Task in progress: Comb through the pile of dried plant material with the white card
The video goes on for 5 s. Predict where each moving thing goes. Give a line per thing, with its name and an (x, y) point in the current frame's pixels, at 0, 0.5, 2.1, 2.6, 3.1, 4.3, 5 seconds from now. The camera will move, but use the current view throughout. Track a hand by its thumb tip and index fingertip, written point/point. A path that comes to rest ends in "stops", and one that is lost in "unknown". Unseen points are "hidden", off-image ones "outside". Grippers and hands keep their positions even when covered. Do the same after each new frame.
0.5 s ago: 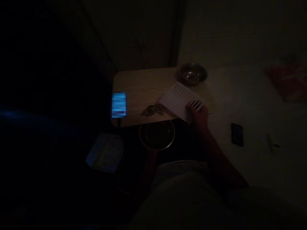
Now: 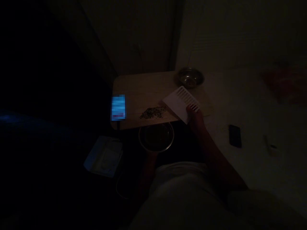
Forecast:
white slotted card: (181, 104) (179, 106) (179, 106) (179, 107) (179, 106) (179, 107) (178, 111)

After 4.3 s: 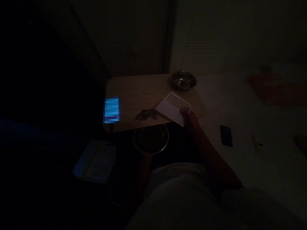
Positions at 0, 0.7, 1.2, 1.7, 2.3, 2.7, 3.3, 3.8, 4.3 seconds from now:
white slotted card: (174, 108) (172, 113) (173, 109) (167, 112) (167, 114) (166, 115) (166, 116) stops
right hand: (180, 111)/(181, 109) (178, 112)/(179, 112) (179, 109)/(178, 108) (172, 111)/(173, 110) (173, 114)/(172, 112) (172, 115)/(171, 112) stops

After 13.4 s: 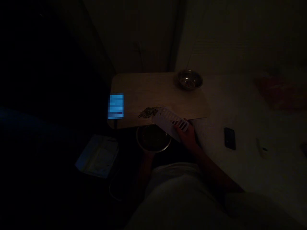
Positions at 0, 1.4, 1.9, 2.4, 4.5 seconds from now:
white slotted card: (170, 123) (166, 122) (169, 115) (165, 113) (167, 115)
right hand: (175, 126)/(177, 128) (171, 126)/(172, 126) (174, 119)/(176, 119) stops

